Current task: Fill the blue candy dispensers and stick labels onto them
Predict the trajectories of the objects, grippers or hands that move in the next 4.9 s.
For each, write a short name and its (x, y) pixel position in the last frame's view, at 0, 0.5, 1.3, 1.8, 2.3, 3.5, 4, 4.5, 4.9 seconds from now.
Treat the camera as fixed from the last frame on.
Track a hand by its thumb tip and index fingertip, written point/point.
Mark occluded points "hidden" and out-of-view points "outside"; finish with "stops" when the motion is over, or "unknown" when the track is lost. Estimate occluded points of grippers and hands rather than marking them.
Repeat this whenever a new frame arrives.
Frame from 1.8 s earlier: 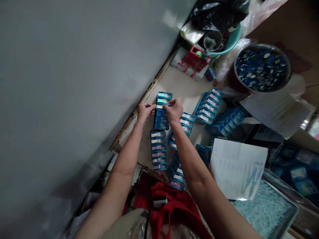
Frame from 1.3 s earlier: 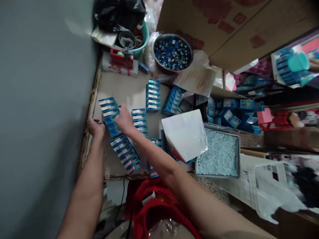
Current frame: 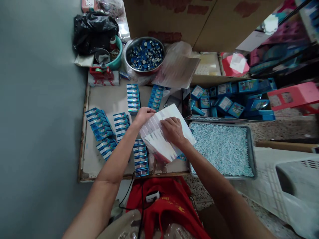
holographic sticker sheet: (167, 135) (164, 138) (166, 136) (166, 136) (166, 136) (166, 136) (166, 136) (166, 136) (161, 133)
holographic label strip: hidden hidden (136, 129) (102, 141) (97, 132) (96, 133) (96, 133) hidden hidden
holographic label strip: hidden hidden hidden hidden (105, 138) (95, 143) (96, 139) (95, 134) hidden
left hand: (155, 115)/(156, 114) (154, 115)/(154, 110) (120, 120)/(134, 125) (93, 141)/(96, 144) (92, 132)/(91, 136) (93, 141)/(94, 145) (95, 137)/(93, 141) (89, 133)/(87, 133) (155, 115)/(153, 113)
right hand: (163, 125)/(160, 121) (158, 116)/(156, 114) (136, 132)/(144, 132) (103, 138)/(110, 139) (101, 130)/(104, 130) (94, 138)/(105, 132) (101, 134)/(104, 131) (103, 135)/(100, 132) (164, 120)/(162, 116)

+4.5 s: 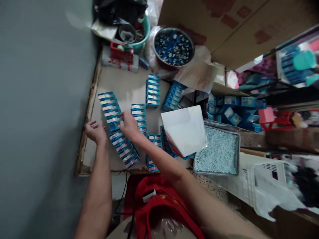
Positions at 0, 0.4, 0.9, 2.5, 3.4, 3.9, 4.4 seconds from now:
stack of blue candy dispensers: (125, 149) (125, 149) (125, 149) (125, 149) (125, 152) (112, 139) (98, 124)
stack of blue candy dispensers: (139, 119) (139, 119) (139, 119) (139, 119) (139, 124) (130, 113) (118, 100)
left hand: (103, 117)/(100, 117) (183, 110)/(182, 108) (184, 108)/(184, 108) (110, 132)/(109, 135) (125, 161)/(120, 161) unknown
right hand: (122, 123)/(118, 119) (196, 117)/(193, 113) (193, 112)/(189, 105) (119, 128)/(120, 130) (139, 130)/(146, 123) unknown

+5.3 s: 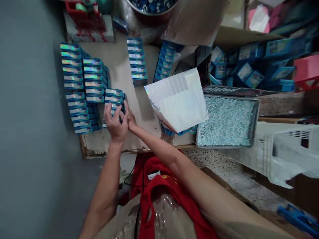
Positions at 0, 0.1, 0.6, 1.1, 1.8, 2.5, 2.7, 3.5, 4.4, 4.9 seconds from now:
holographic sticker sheet: (177, 101) (177, 101) (179, 103) (182, 107) (134, 149) (133, 145) stops
holographic label strip: hidden hidden hidden hidden (203, 131) (175, 109) (170, 106) (163, 99) stops
left hand: (128, 115)/(123, 108) (128, 117)/(123, 112) (178, 76)/(176, 73) (180, 73)/(181, 74) (145, 119)/(141, 119) (173, 114)/(164, 109) (167, 107)/(162, 112) (156, 103)/(150, 107) (166, 108)/(160, 114) (160, 112)/(157, 114)
right hand: (120, 114)/(118, 114) (123, 126)/(122, 125) (197, 70)/(191, 65) (189, 83)/(183, 74) (212, 128)/(210, 131) (184, 107)/(184, 110) (177, 101)/(177, 105) (169, 89)/(174, 88) (170, 101)/(174, 97) (174, 98)/(178, 98)

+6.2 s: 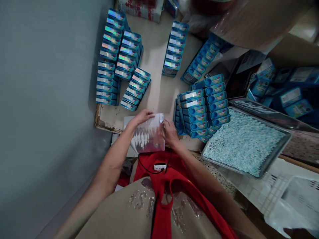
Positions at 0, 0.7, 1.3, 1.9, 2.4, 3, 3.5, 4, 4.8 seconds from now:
holographic sticker sheet: (146, 133) (140, 131) (140, 131) (140, 131) (140, 131) (140, 131) (145, 132) (146, 132) (172, 87)
holographic label strip: hidden (177, 129) (190, 118) (192, 114) (190, 110) (193, 111) (193, 111) (193, 111) hidden
left hand: (156, 117)/(151, 119) (174, 125)/(169, 124) (185, 115)/(176, 109) (188, 113)/(184, 116) (187, 110)/(183, 114) (178, 111)/(177, 112) (127, 130)/(122, 128) (129, 131)/(124, 122) (140, 85)/(136, 71)
right hand: (164, 128)/(160, 125) (180, 131)/(182, 135) (197, 121)/(198, 124) (202, 110)/(202, 112) (198, 107)/(200, 108) (211, 121)/(209, 119) (163, 132)/(163, 130) (163, 125)/(164, 120) (224, 86)/(220, 67)

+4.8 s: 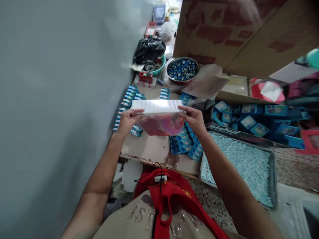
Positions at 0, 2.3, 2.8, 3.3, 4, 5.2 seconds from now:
holographic sticker sheet: (159, 116) (165, 119) (159, 117) (168, 126) (186, 128) (146, 117)
right hand: (178, 114)/(177, 108) (193, 114)/(191, 116) (173, 120)/(173, 118) (194, 110)/(193, 112) (169, 116)/(167, 113) (183, 135)/(183, 139)

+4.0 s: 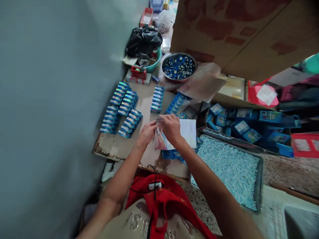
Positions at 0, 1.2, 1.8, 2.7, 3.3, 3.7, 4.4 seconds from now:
holographic sticker sheet: (177, 135) (136, 119) stops
holographic label strip: hidden hidden (182, 164) (181, 157) (180, 154) (180, 154) (175, 150)
left hand: (161, 126)/(162, 122) (141, 123)/(137, 121) (170, 148)/(164, 145) (171, 144)/(166, 147) (168, 144)/(162, 146) (179, 159)/(175, 154) (173, 149)/(169, 154)
right hand: (160, 121)/(158, 117) (174, 144)/(174, 147) (179, 148)/(180, 152) (177, 140)/(178, 143) (179, 140)/(183, 141) (180, 137)/(184, 142) (180, 145)/(185, 145)

